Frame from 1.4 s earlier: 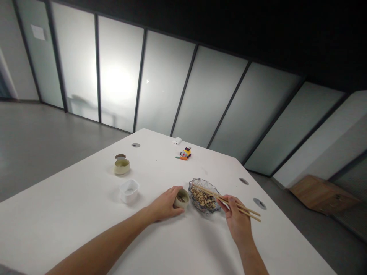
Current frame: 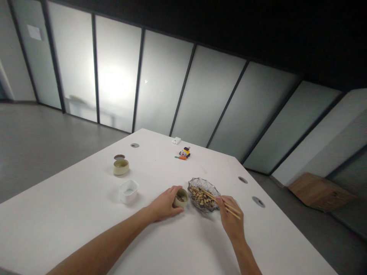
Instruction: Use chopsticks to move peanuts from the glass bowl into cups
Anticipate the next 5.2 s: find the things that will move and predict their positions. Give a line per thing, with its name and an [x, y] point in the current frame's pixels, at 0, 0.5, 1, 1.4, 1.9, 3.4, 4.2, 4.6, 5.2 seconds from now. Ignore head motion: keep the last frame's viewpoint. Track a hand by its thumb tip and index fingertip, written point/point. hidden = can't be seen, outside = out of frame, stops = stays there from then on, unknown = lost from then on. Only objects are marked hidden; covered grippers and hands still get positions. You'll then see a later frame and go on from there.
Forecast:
pair of wooden chopsticks: [220, 202] [228, 203] [226, 201] [226, 202] [220, 209] [215, 213] [223, 203] [218, 203] [227, 202]
small beige ceramic cup: [181, 198] [181, 198] [181, 198] [181, 198] [173, 187] [173, 189] [178, 194] stops
left hand: [182, 211]/[185, 189] [181, 211]/[184, 190] [181, 212]/[184, 190] [182, 212]/[185, 189] [175, 195]/[173, 179] [173, 198]/[173, 180] [179, 204]/[179, 186] stops
right hand: [218, 198]/[215, 200] [227, 195]/[223, 198] [230, 194]/[226, 199] [229, 194]/[225, 200] [216, 202]/[212, 202] [211, 207]/[206, 206] [221, 198]/[218, 200] [215, 200]/[211, 201] [227, 197]/[220, 198]

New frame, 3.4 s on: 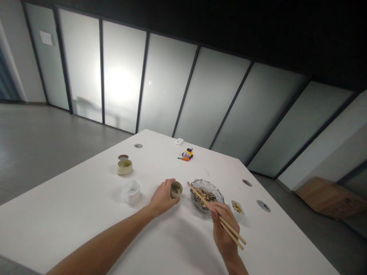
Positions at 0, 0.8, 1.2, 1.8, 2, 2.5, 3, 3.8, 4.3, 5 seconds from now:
pair of wooden chopsticks: [218, 215] [227, 205] [222, 205] [230, 205] [218, 205] [222, 206] [224, 205] [228, 205] [222, 205] [226, 205]
small beige ceramic cup: [176, 189] [180, 195] stops
left hand: [176, 199]/[176, 181] [181, 205]/[181, 187] stops
right hand: [214, 209]/[209, 208] [224, 200]/[221, 202] [218, 202]/[214, 203] [231, 199]/[224, 201] [221, 201]/[214, 204] [218, 201]/[214, 202] [220, 200]/[216, 201] [224, 200]/[221, 200] [218, 200]/[214, 201] [227, 200]/[221, 202]

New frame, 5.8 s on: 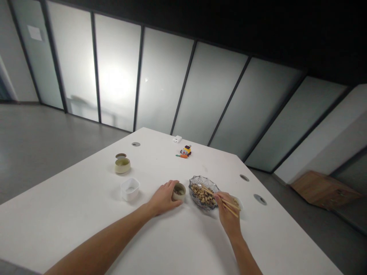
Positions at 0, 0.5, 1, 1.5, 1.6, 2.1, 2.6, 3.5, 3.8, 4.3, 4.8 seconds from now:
right hand: [216, 195]/[213, 198] [218, 195]/[214, 196] [217, 195]/[214, 198] [219, 195]/[216, 197] [224, 193]/[219, 195] [221, 197]/[215, 199] [218, 197]/[213, 198] [215, 194]/[211, 196] stops

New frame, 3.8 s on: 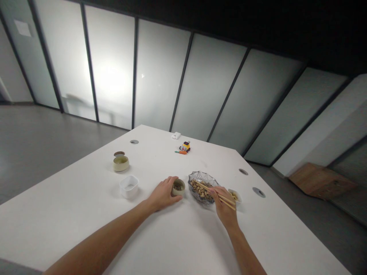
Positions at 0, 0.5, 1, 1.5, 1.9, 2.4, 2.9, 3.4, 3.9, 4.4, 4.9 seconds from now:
pair of wooden chopsticks: [216, 194] [216, 194] [216, 194] [217, 194] [220, 194] [216, 195] [216, 195] [226, 193] [216, 193] [216, 197] [215, 196]
right hand: [212, 190]/[208, 191] [211, 191]/[207, 191] [212, 190]/[208, 190] [213, 190]/[209, 191] [220, 189]/[214, 191] [213, 191]/[209, 192] [212, 191]/[208, 192] [226, 186]/[221, 188] [222, 188]/[218, 191] [213, 192]/[208, 195] [211, 193]/[208, 195]

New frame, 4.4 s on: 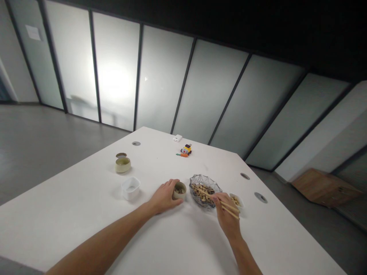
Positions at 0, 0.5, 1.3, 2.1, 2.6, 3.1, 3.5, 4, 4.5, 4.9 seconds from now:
right hand: [214, 196]/[210, 199] [213, 197]/[210, 199] [212, 198]/[209, 198] [211, 199]/[207, 199] [225, 194]/[218, 196] [220, 194]/[218, 195] [215, 193]/[212, 195] [221, 193]/[217, 195] [222, 194]/[216, 195] [213, 195]/[210, 195]

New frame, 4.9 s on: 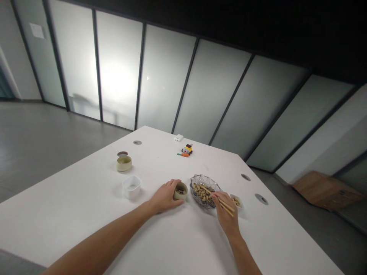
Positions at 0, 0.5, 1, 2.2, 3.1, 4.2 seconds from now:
pair of wooden chopsticks: [217, 200] [219, 199] [223, 198] [227, 200] [227, 199] [222, 200]
right hand: [213, 196]/[210, 196] [215, 195]/[212, 196] [225, 194]/[220, 195] [224, 195]/[221, 198] [222, 195]/[219, 196] [218, 196]/[216, 196]

